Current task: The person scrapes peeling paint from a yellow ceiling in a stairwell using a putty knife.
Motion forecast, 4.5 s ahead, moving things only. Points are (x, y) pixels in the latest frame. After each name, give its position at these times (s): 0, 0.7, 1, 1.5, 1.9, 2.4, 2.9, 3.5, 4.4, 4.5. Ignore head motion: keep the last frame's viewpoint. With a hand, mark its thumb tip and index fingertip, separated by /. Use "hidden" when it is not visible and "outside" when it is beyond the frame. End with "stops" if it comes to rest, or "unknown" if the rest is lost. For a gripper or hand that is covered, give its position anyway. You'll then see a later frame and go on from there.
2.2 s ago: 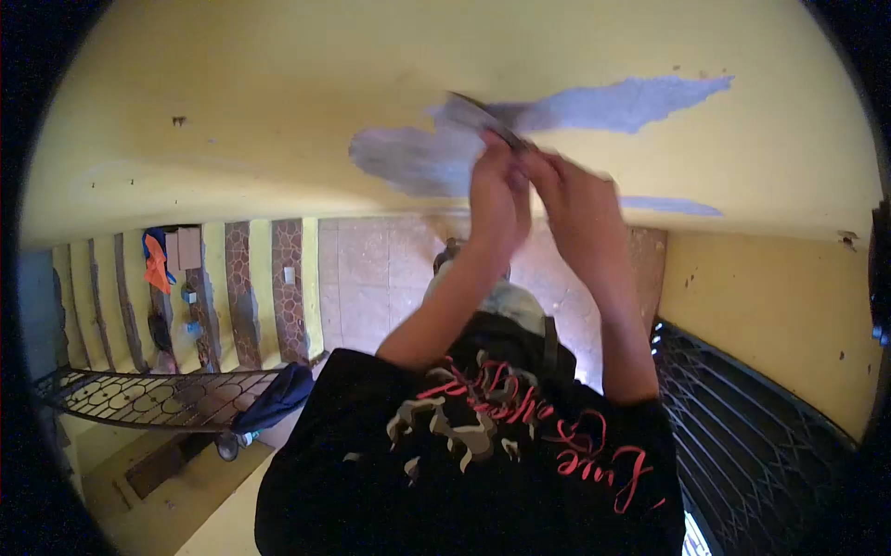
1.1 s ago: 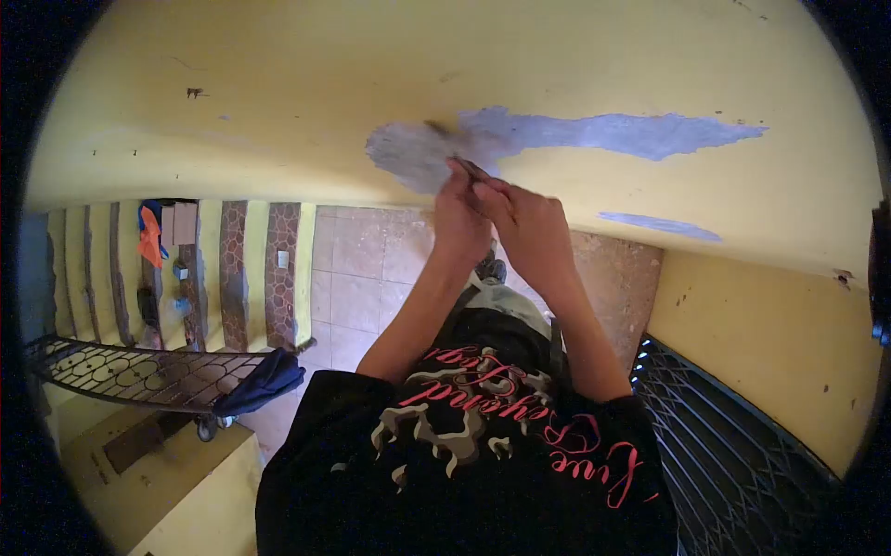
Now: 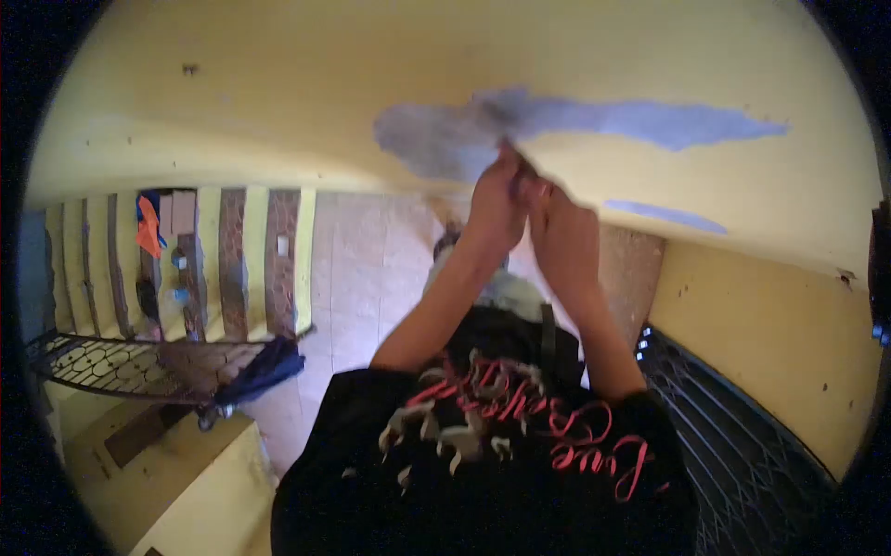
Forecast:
metal putty knife: (504, 142) (509, 128) (498, 123) (486, 115) (450, 108) (438, 114) (512, 135) (498, 129) (507, 134) (486, 127)
left hand: (500, 150)/(525, 157) (494, 136)/(528, 146) (490, 128)/(520, 143) (468, 113)/(501, 119) (473, 125)/(498, 131) (451, 135)/(491, 147) (500, 148)/(529, 178) (493, 138)/(522, 155) (491, 140)/(524, 147) (498, 153)/(514, 165)
right hand: (531, 193)/(537, 190) (535, 164)/(532, 171) (531, 164)/(530, 164) (520, 166)/(521, 179) (511, 154)/(514, 149) (497, 157)/(494, 154) (538, 187)/(532, 197) (534, 177)/(528, 183) (538, 177)/(533, 183) (526, 173)/(523, 182)

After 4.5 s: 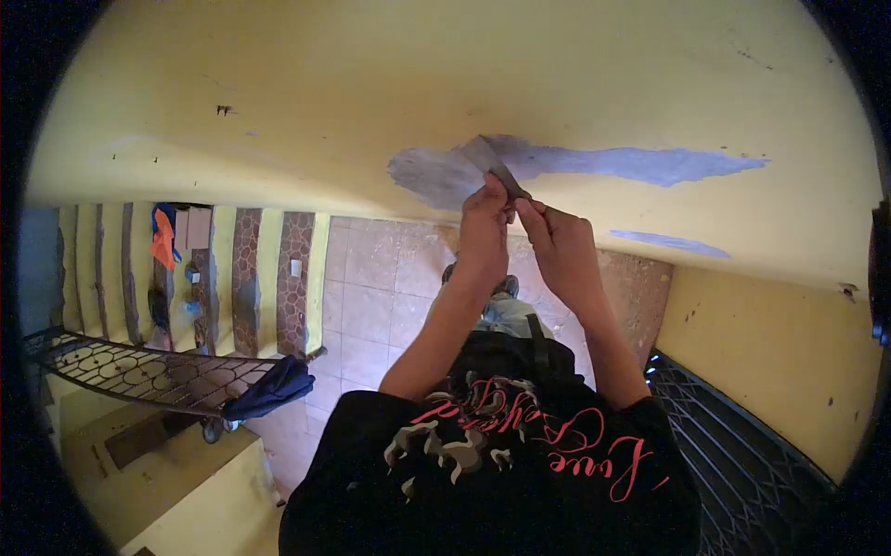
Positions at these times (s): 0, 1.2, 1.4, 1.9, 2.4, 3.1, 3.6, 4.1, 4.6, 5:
metal putty knife: (496, 168) (496, 157) (500, 155) (521, 168) (526, 176) (521, 197) (502, 176) (524, 173) stops
left hand: (507, 192)/(522, 203) (500, 173)/(525, 183) (506, 181)/(525, 191) (515, 170)/(542, 196) (512, 184)/(544, 200) (504, 202)/(541, 218) (494, 186)/(532, 210) (510, 174)/(543, 201) (530, 173)/(549, 190) (526, 176)/(556, 201)
right hand: (532, 213)/(530, 220) (546, 196)/(540, 207) (549, 194)/(543, 212) (560, 203)/(553, 220) (558, 212)/(552, 231) (542, 251)/(537, 255) (531, 229)/(521, 243) (549, 216)/(541, 217) (558, 212)/(554, 222) (558, 226)/(555, 237)

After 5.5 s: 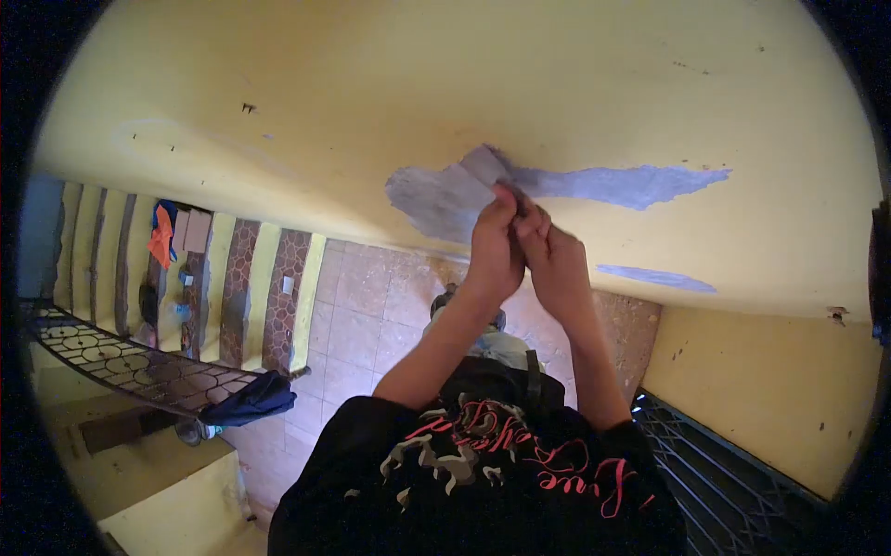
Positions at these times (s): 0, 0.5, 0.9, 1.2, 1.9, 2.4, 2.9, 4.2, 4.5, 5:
metal putty knife: (501, 181) (486, 164) (508, 187) (515, 183) (511, 195) (490, 193) (519, 201) (486, 195) (487, 192) (495, 198)
left hand: (502, 191)/(531, 217) (495, 176)/(524, 202) (507, 198)/(534, 227) (511, 192)/(539, 223) (494, 196)/(521, 221) (481, 196)/(511, 227) (507, 200)/(529, 233) (485, 197)/(502, 228) (482, 194)/(502, 222) (485, 197)/(508, 230)
right hand: (529, 235)/(529, 239) (529, 227)/(529, 224) (531, 252)/(538, 256) (534, 237)/(537, 240) (516, 237)/(523, 232) (511, 255)/(518, 254) (525, 267)/(532, 270) (498, 246)/(497, 256) (499, 243)/(499, 253) (509, 247)/(517, 262)

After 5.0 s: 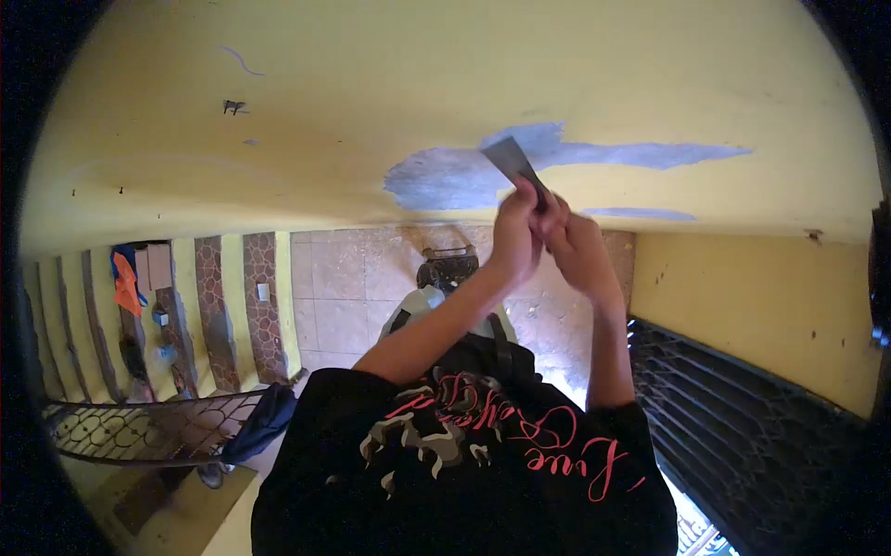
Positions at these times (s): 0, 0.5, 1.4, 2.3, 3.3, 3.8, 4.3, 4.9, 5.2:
metal putty knife: (521, 171) (521, 169) (525, 178) (497, 161) (511, 157) (530, 189) (507, 168) (516, 172) (515, 171)
left hand: (521, 174)/(545, 204) (520, 172)/(551, 199) (520, 187)/(551, 200) (508, 172)/(540, 193) (520, 173)/(557, 200) (520, 195)/(550, 216) (507, 183)/(542, 209) stops
right hand: (540, 218)/(545, 231) (550, 217)/(553, 220) (569, 217)/(561, 218) (553, 207)/(549, 219) (569, 214)/(567, 224) (564, 236)/(564, 247) (548, 220)/(548, 234) (537, 209)/(534, 235) (544, 218)/(544, 242)

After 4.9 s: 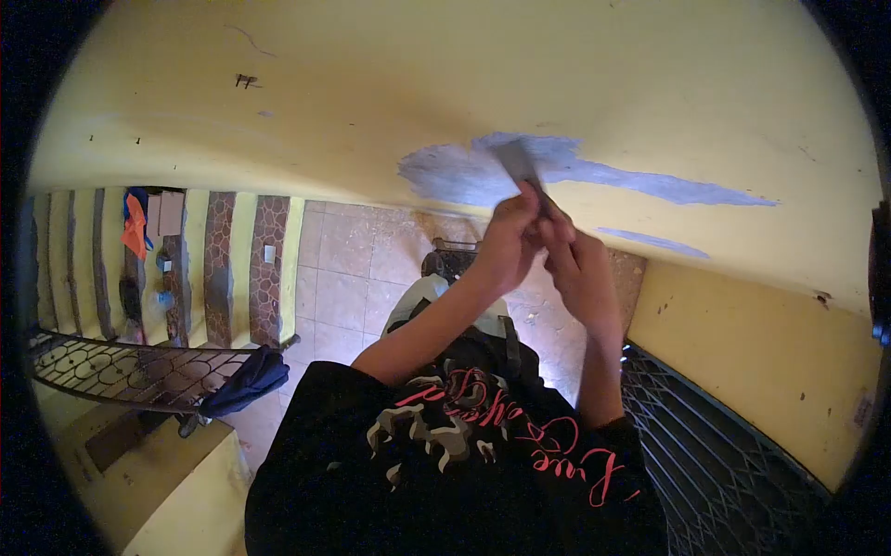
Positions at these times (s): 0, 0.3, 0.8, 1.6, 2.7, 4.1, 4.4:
metal putty knife: (526, 178) (525, 177) (466, 156) (515, 170) (489, 153) (509, 175) (481, 140)
left hand: (517, 185)/(550, 220) (517, 187)/(550, 222) (466, 168)/(501, 193) (511, 179)/(545, 207) (486, 163)/(529, 187) (497, 177)/(526, 215) (491, 164)/(515, 197)
right hand: (540, 219)/(534, 244) (546, 229)/(544, 254) (506, 204)/(514, 219) (539, 212)/(540, 242) (533, 203)/(545, 222) (522, 221)/(530, 244) (524, 200)/(535, 218)

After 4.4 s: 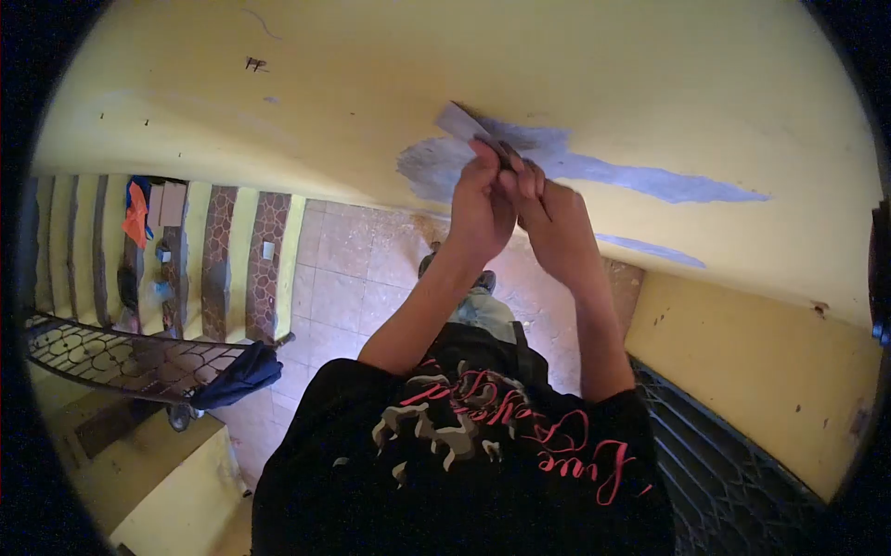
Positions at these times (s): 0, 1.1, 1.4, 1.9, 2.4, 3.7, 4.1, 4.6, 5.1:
metal putty knife: (477, 135) (498, 179) (509, 178) (505, 167) (494, 163) (462, 125) (490, 154) (466, 150) (461, 148)
left hand: (487, 157)/(509, 190) (489, 183)/(523, 211) (502, 181)/(537, 207) (500, 173)/(531, 205) (498, 177)/(533, 207) (468, 140)/(509, 163) (495, 173)/(533, 199) (460, 158)/(501, 189) (469, 161)/(500, 188)
right hand: (518, 194)/(530, 215) (525, 240)/(525, 245) (549, 230)/(532, 235) (534, 208)/(531, 206) (540, 216)/(538, 229) (513, 173)/(522, 179) (539, 212)/(538, 217) (509, 191)/(522, 201) (501, 197)/(510, 197)

